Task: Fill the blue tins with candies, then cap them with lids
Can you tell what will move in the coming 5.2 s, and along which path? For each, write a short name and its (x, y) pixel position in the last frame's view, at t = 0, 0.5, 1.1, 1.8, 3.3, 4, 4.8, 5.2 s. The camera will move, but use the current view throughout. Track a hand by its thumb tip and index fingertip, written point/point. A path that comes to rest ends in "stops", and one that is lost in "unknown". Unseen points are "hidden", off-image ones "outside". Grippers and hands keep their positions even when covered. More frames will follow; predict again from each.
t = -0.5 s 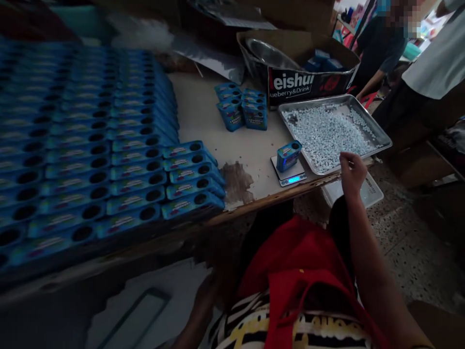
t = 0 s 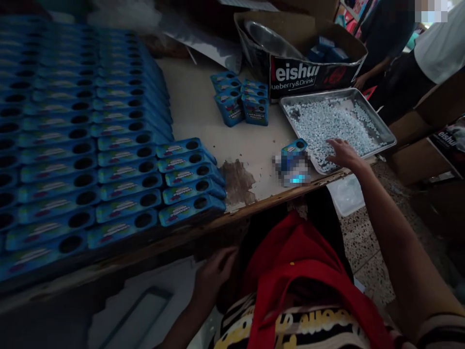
left hand: (233, 253)/(237, 251) (256, 203)/(268, 196) (271, 177)/(262, 165) (285, 167)/(269, 150) (256, 157)/(257, 148) (304, 114)/(305, 111) (276, 159)/(265, 149) (272, 164)/(262, 151)
right hand: (328, 158)/(326, 142) (327, 128)/(332, 131) (323, 127)/(326, 129) (300, 140)/(300, 133) (324, 142)/(321, 140) (314, 144)/(311, 140) (318, 137)/(321, 135) (299, 144)/(297, 141)

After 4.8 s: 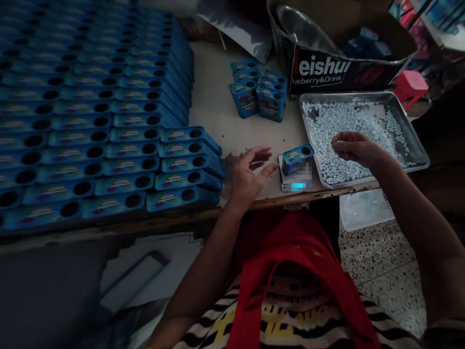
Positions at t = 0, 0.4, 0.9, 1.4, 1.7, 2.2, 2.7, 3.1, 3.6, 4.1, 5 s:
blue candy tin: (297, 159) (297, 159) (297, 159) (297, 159) (297, 159) (297, 159) (297, 159) (297, 159) (297, 159) (297, 159) (303, 150)
left hand: (278, 164)/(270, 150) (273, 167)/(267, 151) (275, 166)/(270, 150) (276, 154)/(268, 143) (283, 161)/(270, 142) (285, 167)/(276, 147) (274, 168)/(266, 148) (281, 156)/(270, 139) (286, 162)/(277, 142) (283, 167)/(277, 145) (299, 158)/(305, 148)
right hand: (328, 148)/(334, 145) (304, 152)/(304, 147) (302, 146)/(307, 144) (346, 158)/(349, 155) (333, 152)/(336, 149) (311, 148)/(305, 146) (316, 142)/(311, 132) (338, 167)/(334, 155) (337, 149)/(345, 149) (309, 142)/(316, 141) (329, 132)/(334, 129)

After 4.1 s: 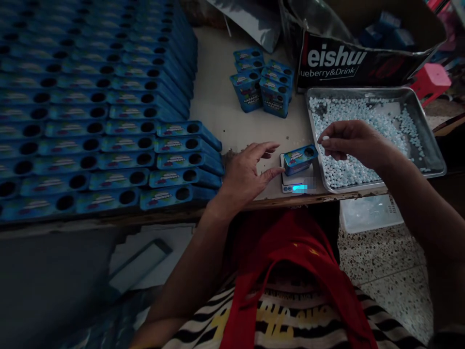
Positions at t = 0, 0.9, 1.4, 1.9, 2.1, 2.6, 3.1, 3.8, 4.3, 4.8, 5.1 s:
blue candy tin: (299, 159) (307, 152) (179, 108) (189, 119) stops
blue candy tin: (275, 99) (275, 99) (275, 99) (282, 108) (300, 152) (298, 163) (298, 163) (312, 147) (347, 137) (337, 134) (315, 138)
handful of pale blue candies: hidden hidden hidden hidden hidden hidden hidden (363, 137) (379, 124) (378, 144) hidden
left hand: (284, 169)/(279, 145) (302, 160)/(309, 149) (192, 114)/(202, 100) (213, 135)/(214, 113) (221, 152)/(227, 133) (241, 170)/(246, 154) (257, 178)/(269, 159) (315, 157)/(309, 142) (346, 148)/(348, 132) (338, 144)/(338, 128) (325, 144)/(310, 130)
right hand: (312, 145)/(321, 143) (337, 133)/(342, 129) (300, 95)/(297, 95) (297, 111)/(295, 111) (313, 153)/(310, 153) (360, 144)/(361, 136) (351, 138)/(356, 137) (369, 113)/(346, 125) (397, 82)/(372, 102) (391, 115)/(379, 128) (353, 140)/(353, 143)

